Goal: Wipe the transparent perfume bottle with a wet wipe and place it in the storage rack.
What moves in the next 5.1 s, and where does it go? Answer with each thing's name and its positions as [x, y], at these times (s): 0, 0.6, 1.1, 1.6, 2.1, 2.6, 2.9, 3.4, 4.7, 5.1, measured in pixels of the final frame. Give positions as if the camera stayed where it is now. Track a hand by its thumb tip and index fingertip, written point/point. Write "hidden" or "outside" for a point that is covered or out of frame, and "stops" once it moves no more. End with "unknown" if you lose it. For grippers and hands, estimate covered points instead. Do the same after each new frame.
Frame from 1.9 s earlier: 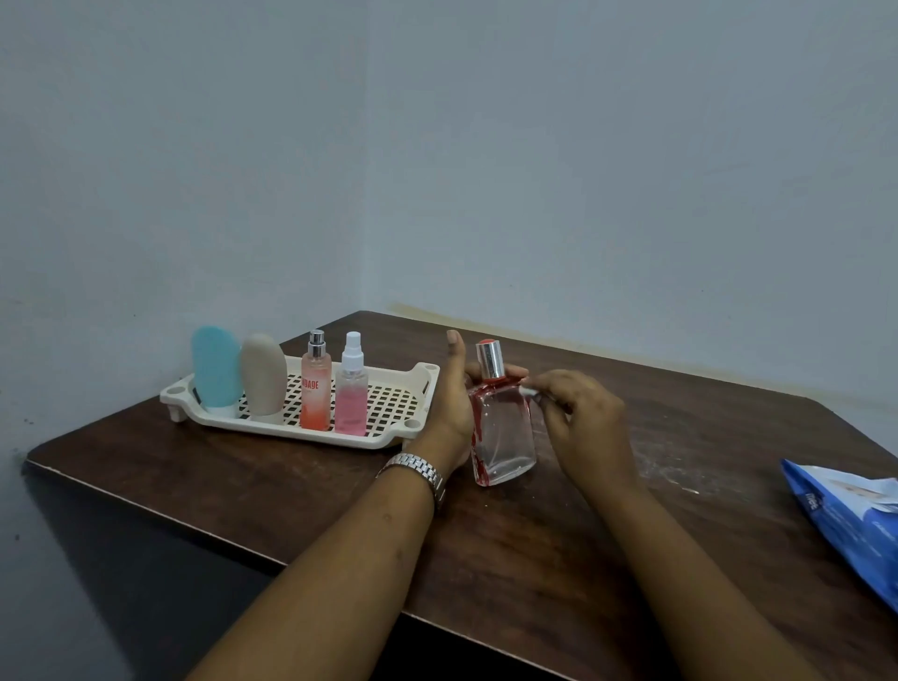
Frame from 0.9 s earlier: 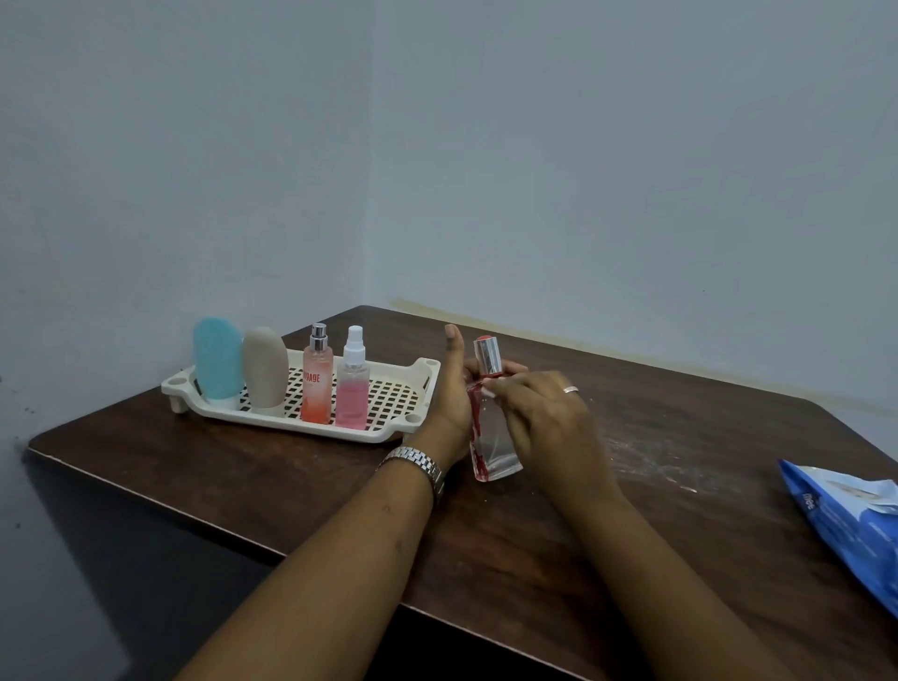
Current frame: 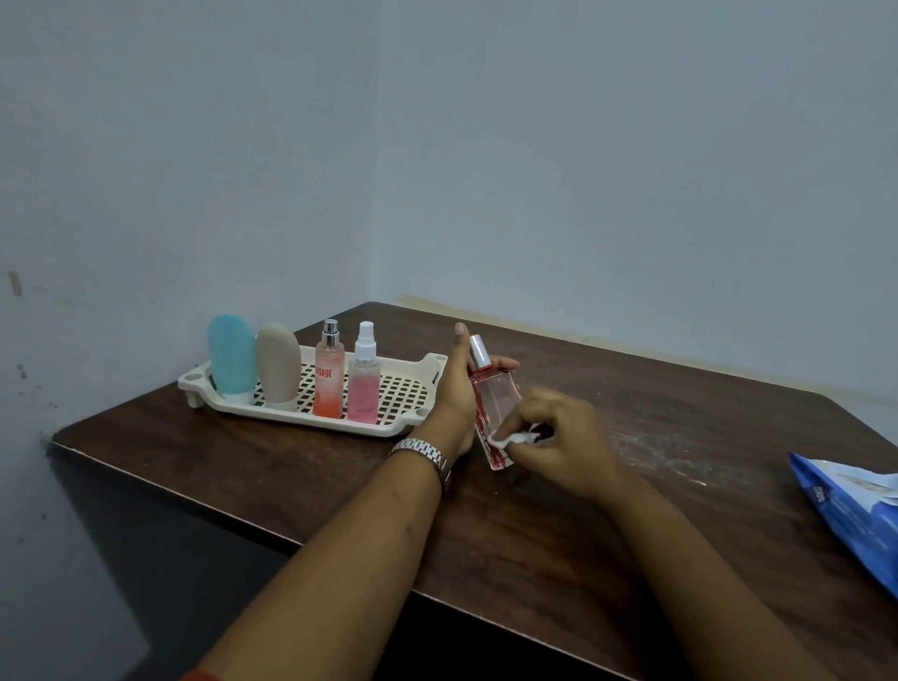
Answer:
transparent perfume bottle with red trim and silver cap: [497, 407] [495, 404] [499, 408] [499, 409] [500, 409] [515, 419] [517, 422] [518, 420] [491, 379] [483, 376]
crumpled white wet wipe: [515, 440] [515, 453] [548, 438] [540, 440] [545, 447] [543, 389] [544, 394] [556, 391] [556, 394] [521, 426]
left hand: [465, 323]/[517, 373] [467, 330]/[513, 374] [463, 333]/[512, 373] [466, 335]/[510, 376] [470, 336]/[513, 376] [501, 334]/[544, 382] [511, 337]/[547, 382] [517, 337]/[552, 378] [449, 334]/[467, 342] [435, 335]/[458, 343]
right hand: [503, 440]/[493, 438] [510, 457]/[497, 455] [549, 436]/[549, 431] [530, 437]/[541, 437] [542, 446]/[544, 444] [540, 387]/[539, 375] [537, 391]/[536, 381] [552, 390]/[550, 381] [558, 396]/[556, 391] [522, 425]/[528, 417]

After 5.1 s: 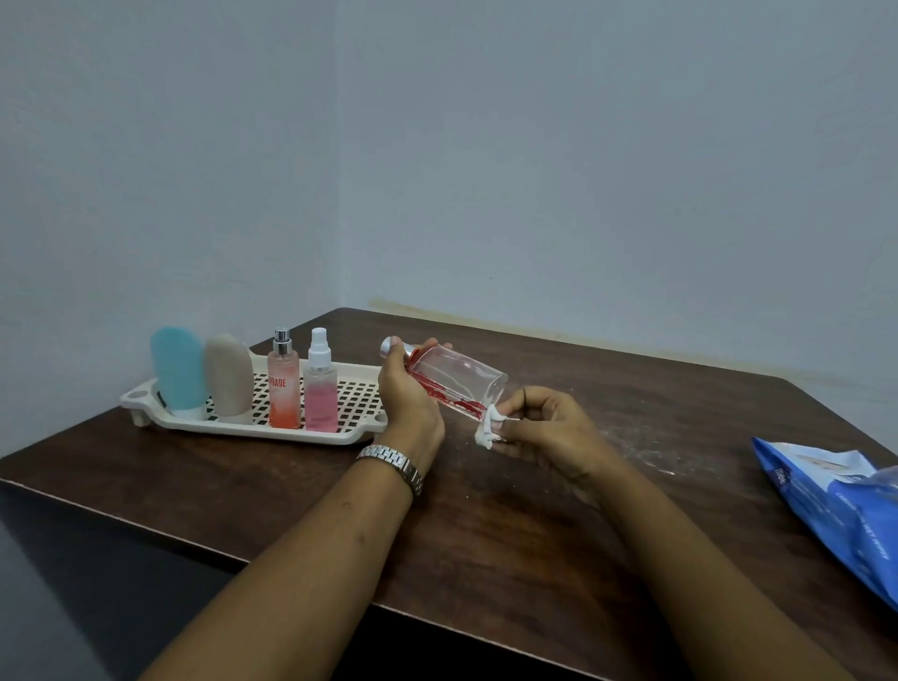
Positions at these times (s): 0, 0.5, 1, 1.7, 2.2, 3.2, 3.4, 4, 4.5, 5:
transparent perfume bottle with red trim and silver cap: [452, 378] [455, 377] [467, 384] [457, 387] [511, 416] stops
crumpled white wet wipe: [490, 427] [493, 424] [536, 395] [498, 421] [545, 387] [531, 386] [529, 384] [530, 407] [519, 391] [533, 381]
left hand: [401, 338]/[425, 346] [405, 341]/[425, 347] [421, 336]/[446, 347] [412, 335]/[434, 341] [483, 342]/[510, 363] [511, 347]/[527, 359] [519, 349]/[536, 352] [503, 345]/[524, 358] [516, 345]/[532, 341] [532, 351]/[526, 338]
right hand: [491, 425]/[496, 417] [491, 419]/[495, 409] [541, 387]/[544, 379] [494, 431]/[491, 420] [536, 388]/[532, 381] [547, 382]/[530, 378] [533, 381]/[525, 370] [525, 392]/[512, 402] [516, 368]/[498, 363] [519, 377]/[527, 367]

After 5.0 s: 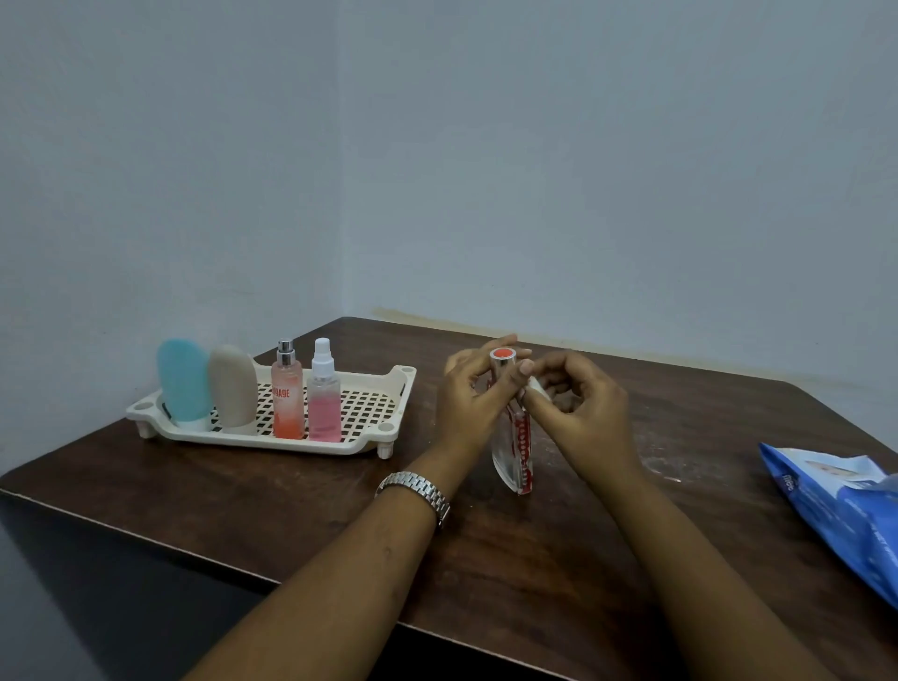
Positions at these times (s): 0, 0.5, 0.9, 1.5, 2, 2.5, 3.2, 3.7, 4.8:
crumpled white wet wipe: [536, 389] [530, 401] [534, 366] [546, 396] [526, 364] [543, 371] [508, 390] [519, 382] [516, 376]
left hand: [535, 359]/[528, 345] [534, 362]/[525, 341] [568, 389]/[527, 329] [591, 438]/[492, 307] [569, 434]/[484, 303] [569, 426]/[493, 307] [540, 410]/[475, 308] [553, 411]/[474, 303] [554, 399]/[484, 302]
right hand: [522, 385]/[530, 375] [525, 399]/[516, 396] [536, 368]/[537, 353] [552, 393]/[546, 397] [521, 377]/[516, 360] [522, 382]/[534, 364] [511, 394]/[507, 378] [530, 391]/[519, 380] [522, 389]/[511, 382]

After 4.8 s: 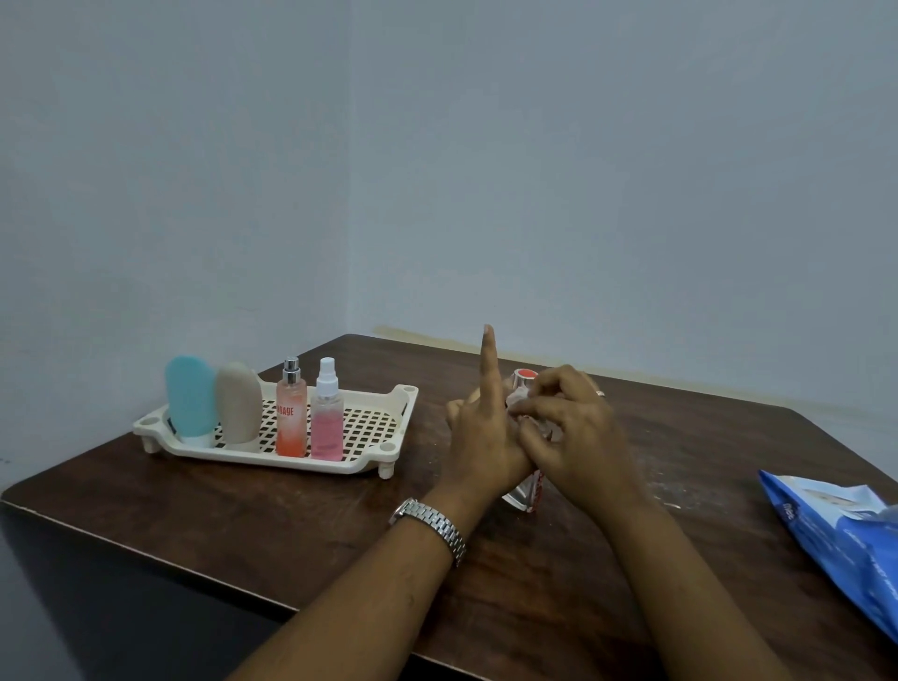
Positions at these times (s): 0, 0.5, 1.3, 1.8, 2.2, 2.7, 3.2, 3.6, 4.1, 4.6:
crumpled white wet wipe: [516, 399] [542, 378] [550, 401] [523, 401] [540, 406] [529, 405] [544, 403] hidden hidden hidden
left hand: [553, 422]/[486, 326] [574, 433]/[481, 323] [563, 440]/[539, 387] [556, 436]/[498, 346] [559, 452]/[489, 343] [564, 456]/[484, 346] [576, 428]/[497, 339] [565, 416]/[528, 342] [511, 385]/[516, 338] [492, 367]/[495, 344]
right hand: [522, 412]/[511, 404] [543, 375]/[529, 356] [513, 396]/[537, 399] [522, 409]/[523, 406] [544, 411]/[544, 407] [527, 412]/[540, 398] [544, 395]/[523, 382] [542, 394]/[525, 413] [538, 400]/[522, 416] [501, 440]/[516, 455]

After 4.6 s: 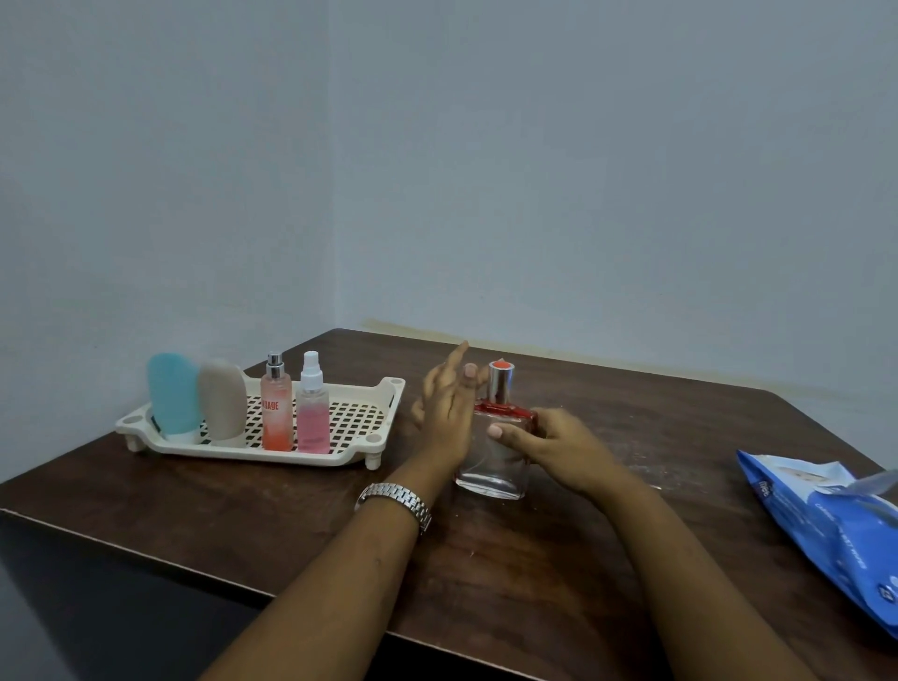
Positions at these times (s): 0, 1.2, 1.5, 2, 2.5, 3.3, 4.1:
crumpled white wet wipe: hidden [524, 411] [494, 414] [493, 398] [507, 398] [491, 359] [533, 392]
right hand: [485, 430]/[500, 444] [484, 438]/[511, 393] [490, 414]/[493, 398] [503, 409]/[493, 403] [518, 404]/[510, 399] [461, 388]/[476, 369] [526, 394]/[536, 387]

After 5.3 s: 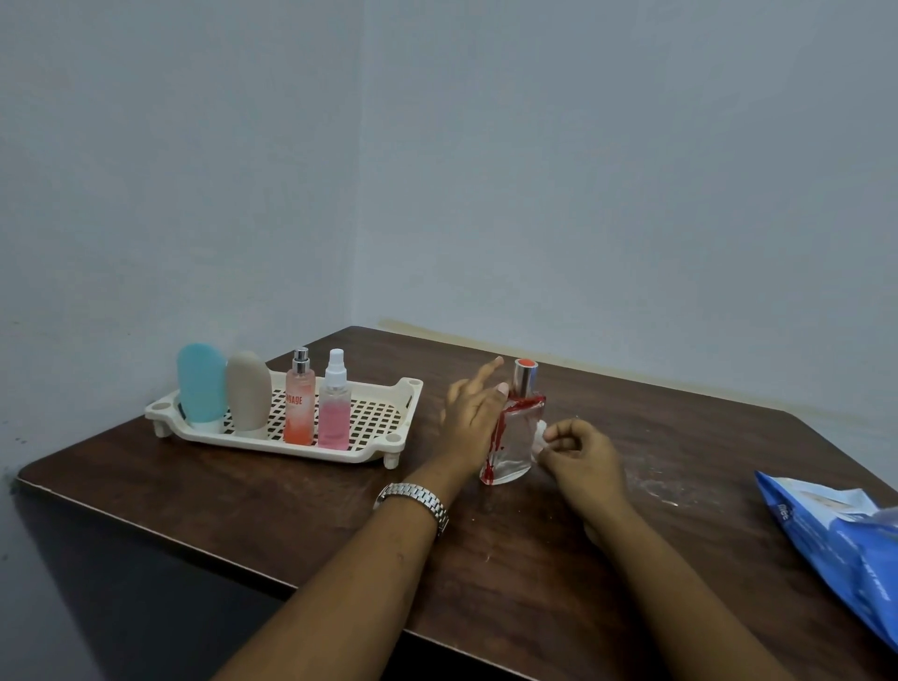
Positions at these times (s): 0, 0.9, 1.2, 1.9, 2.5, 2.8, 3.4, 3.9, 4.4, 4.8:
transparent perfume bottle with red trim and silver cap: [515, 430] [514, 432] [514, 431] [482, 428] [472, 444] [474, 442] [476, 435] [493, 408] [509, 393] [487, 400]
crumpled white wet wipe: [540, 438] [527, 447] [536, 451] [491, 485] [486, 433] [499, 445] [502, 452] [511, 447] [545, 425] [539, 403]
left hand: [508, 382]/[507, 355] [502, 385]/[506, 357] [500, 382]/[502, 356] [459, 378]/[489, 385] [456, 377]/[503, 394] [461, 382]/[504, 394] [440, 373]/[499, 386] [446, 351]/[527, 387] [467, 341]/[529, 379] [441, 358]/[484, 389]
right hand: [537, 449]/[541, 441] [530, 450]/[541, 436] [535, 445]/[538, 399] [495, 485]/[504, 452] [493, 434]/[488, 416] [512, 439]/[496, 425] [460, 479]/[468, 437] [519, 403]/[493, 427] [569, 384]/[546, 405] [536, 410]/[541, 389]

